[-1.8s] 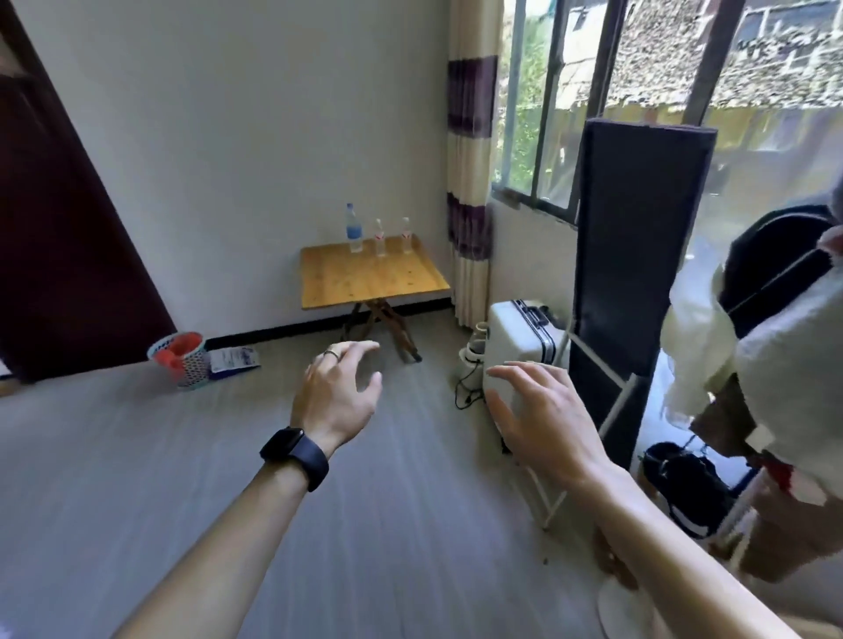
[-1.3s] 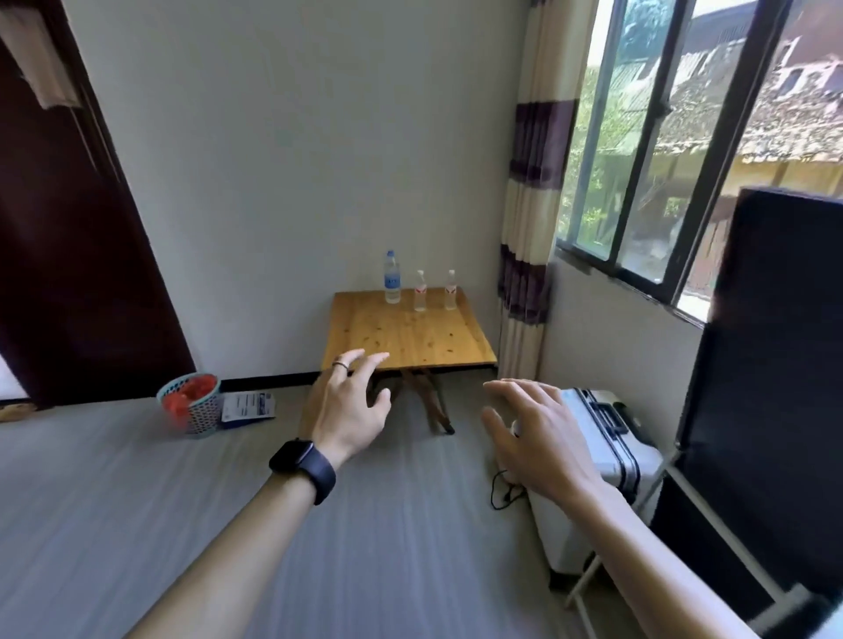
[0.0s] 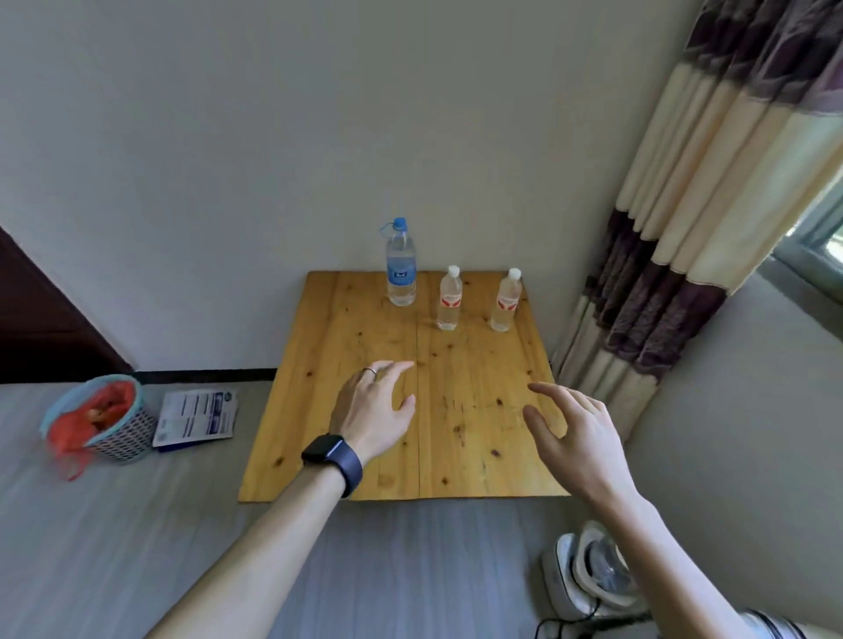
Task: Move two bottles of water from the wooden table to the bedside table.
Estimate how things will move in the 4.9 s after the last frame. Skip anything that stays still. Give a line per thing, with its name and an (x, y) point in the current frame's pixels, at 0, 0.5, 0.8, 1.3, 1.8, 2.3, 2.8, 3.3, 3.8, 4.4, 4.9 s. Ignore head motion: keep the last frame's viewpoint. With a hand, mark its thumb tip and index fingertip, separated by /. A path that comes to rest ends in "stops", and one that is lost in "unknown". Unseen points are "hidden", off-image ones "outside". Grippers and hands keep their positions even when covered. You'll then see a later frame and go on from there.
small white-capped water bottle: (449, 300) (449, 300) (449, 300) (447, 315) (408, 379) (404, 386) (401, 378) (451, 363) (608, 464) outside hidden
small white-capped water bottle: (506, 302) (506, 302) (506, 302) (506, 317) (463, 381) (457, 388) (463, 383) (509, 391) (658, 582) outside hidden
left hand: (412, 397)/(412, 365) (450, 322)/(442, 306) (463, 283)/(439, 263) (462, 304)/(450, 296) (422, 367)/(411, 350) (426, 373)/(404, 352) (420, 364)/(404, 357) (467, 355)/(457, 340) (619, 476)/(628, 441) outside unknown
right hand: (528, 413)/(529, 388) (509, 344)/(512, 338) (503, 283)/(532, 274) (494, 298)/(511, 296) (451, 365)/(465, 348) (436, 372)/(456, 354) (448, 368)/(462, 351) (491, 364)/(515, 359) (640, 528)/(691, 558) unknown

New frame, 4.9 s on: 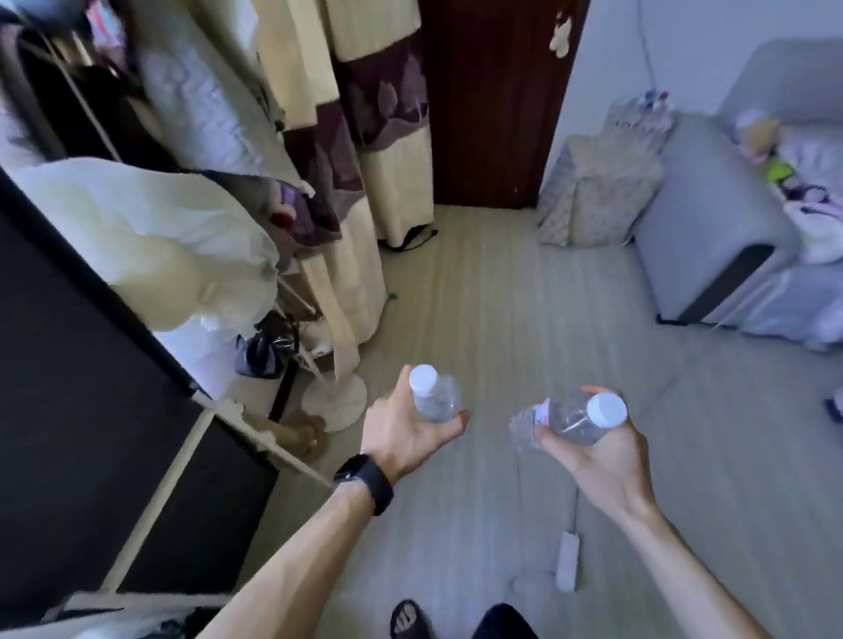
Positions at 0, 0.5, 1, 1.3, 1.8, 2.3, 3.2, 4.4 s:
small white-capped water bottle: (437, 398) (559, 286) (622, 179) (642, 129) (688, 101) (693, 81) (682, 74) (638, 118)
small white-capped water bottle: (566, 420) (662, 314) (722, 188) (728, 141) (762, 102) (757, 72) (723, 70) (653, 126)
left hand: (467, 413)/(428, 391) (585, 292)/(553, 278) (646, 180)/(619, 170) (665, 127)/(638, 123) (709, 99)/(685, 96) (714, 76)/(687, 77) (694, 63)/(672, 72) (647, 117)/(634, 121)
right hand: (537, 434)/(572, 405) (637, 315)/(672, 303) (701, 191)/(723, 184) (711, 140)/(726, 143) (743, 101)/(765, 96) (744, 72)/(760, 66) (720, 55)/(722, 72) (648, 123)/(653, 129)

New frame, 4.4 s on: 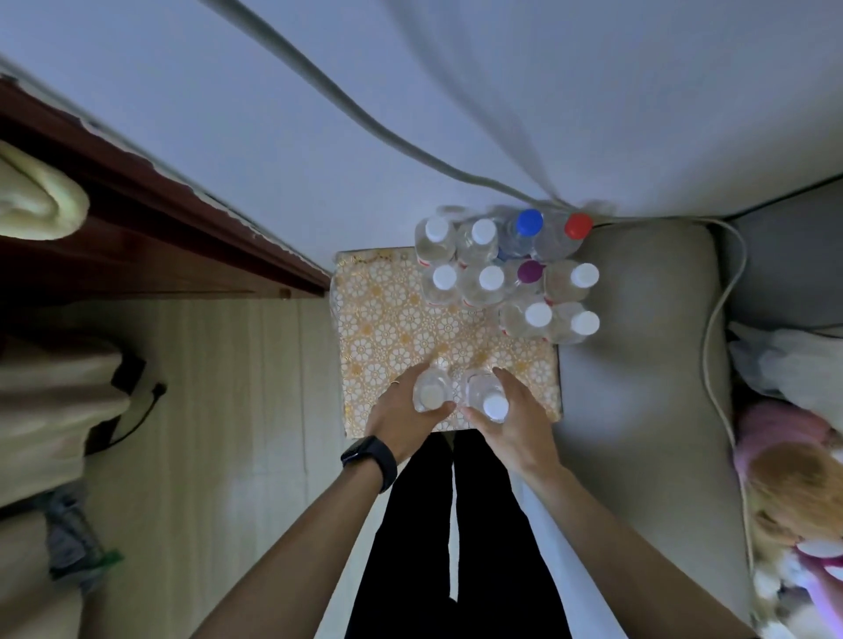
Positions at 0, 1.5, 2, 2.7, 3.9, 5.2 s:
small white-capped water bottle: (433, 390) (448, 328) (446, 325) hidden (456, 326) (456, 326)
small white-capped water bottle: (483, 393) (490, 320) (486, 320) (495, 315) hidden outside
left hand: (455, 400)/(431, 360) (462, 340)/(453, 319) (458, 344)/(449, 302) (478, 345)/(477, 313) (543, 327)/(530, 300) (129, 472)/(77, 377)
right hand: (462, 407)/(491, 372) (482, 325)/(498, 311) (477, 335)/(490, 300) (546, 346)/(556, 302) (570, 331)/(580, 302) (398, 457)/(345, 218)

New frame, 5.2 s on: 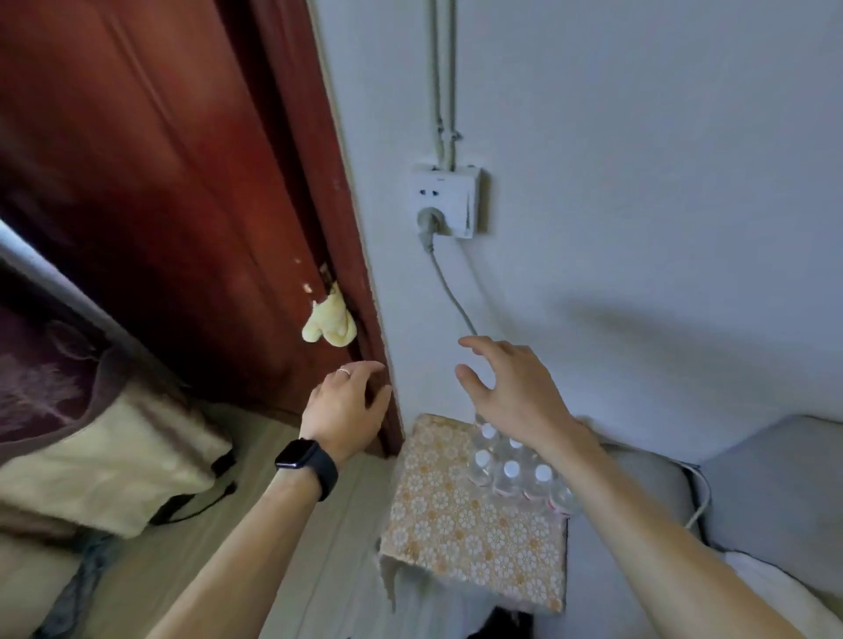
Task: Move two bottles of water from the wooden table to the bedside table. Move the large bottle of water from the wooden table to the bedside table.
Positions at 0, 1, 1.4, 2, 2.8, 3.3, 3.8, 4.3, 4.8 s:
left hand: (386, 387)/(379, 366) outside unknown
right hand: (460, 366)/(460, 338) outside unknown

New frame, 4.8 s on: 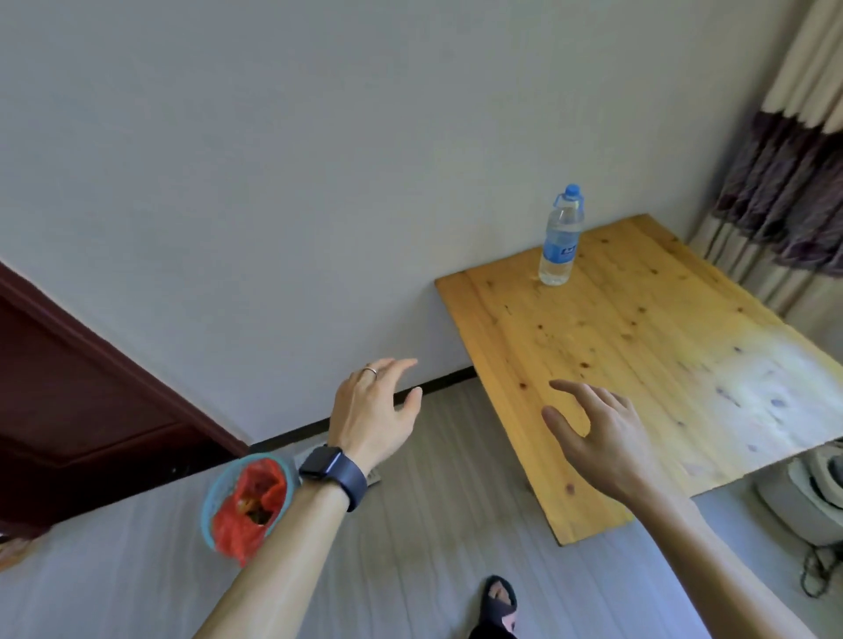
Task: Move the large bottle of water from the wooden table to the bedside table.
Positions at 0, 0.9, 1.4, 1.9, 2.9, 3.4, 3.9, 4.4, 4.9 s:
large blue-capped water bottle: (561, 237) (561, 237) (562, 241) (558, 264) (480, 295) (474, 298) (513, 267) (595, 304) (763, 529)
left hand: (416, 388)/(414, 359) (490, 197)/(496, 184) (570, 194)/(562, 178) (577, 208)/(575, 195) (481, 227)/(477, 223) (483, 225)/(474, 231) (506, 190)/(503, 195) (583, 214)/(587, 218) (800, 446)/(815, 421)
right hand: (547, 409)/(551, 383) (532, 239)/(556, 235) (564, 231)/(594, 228) (551, 242)/(578, 230) (466, 264)/(494, 261) (464, 269)/(493, 264) (489, 247)/(525, 228) (548, 279)/(600, 263) (672, 485)/(797, 539)

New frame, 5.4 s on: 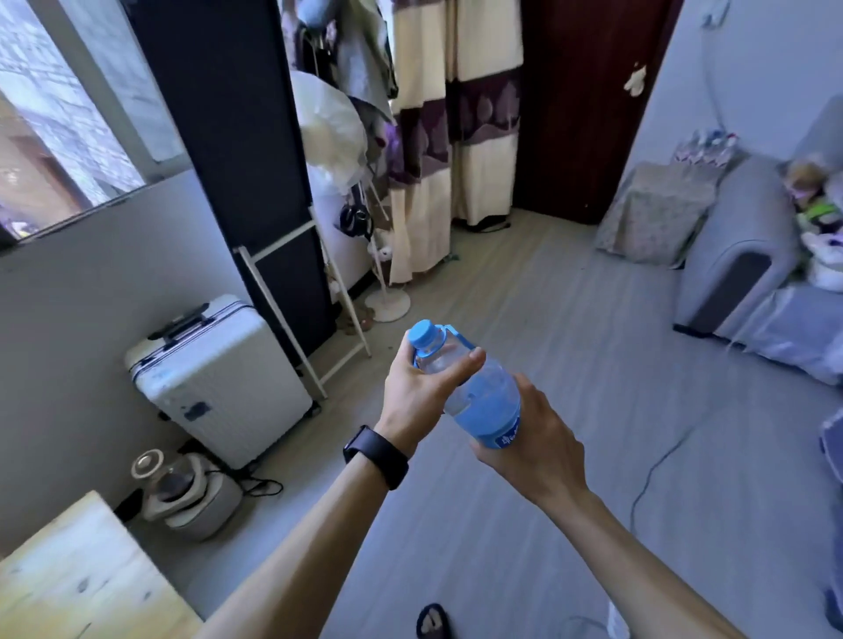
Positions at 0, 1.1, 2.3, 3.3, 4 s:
large blue-capped water bottle: (472, 387) (659, 154) (720, 81) (708, 73) (695, 97)
left hand: (483, 352)/(453, 337) (685, 120)/(665, 123) (737, 57)/(723, 62) (723, 54)/(712, 59) (707, 84)/(698, 88)
right hand: (471, 442)/(509, 378) (638, 191)/(670, 177) (703, 102)/(728, 93) (695, 86)/(708, 82) (684, 109)/(692, 108)

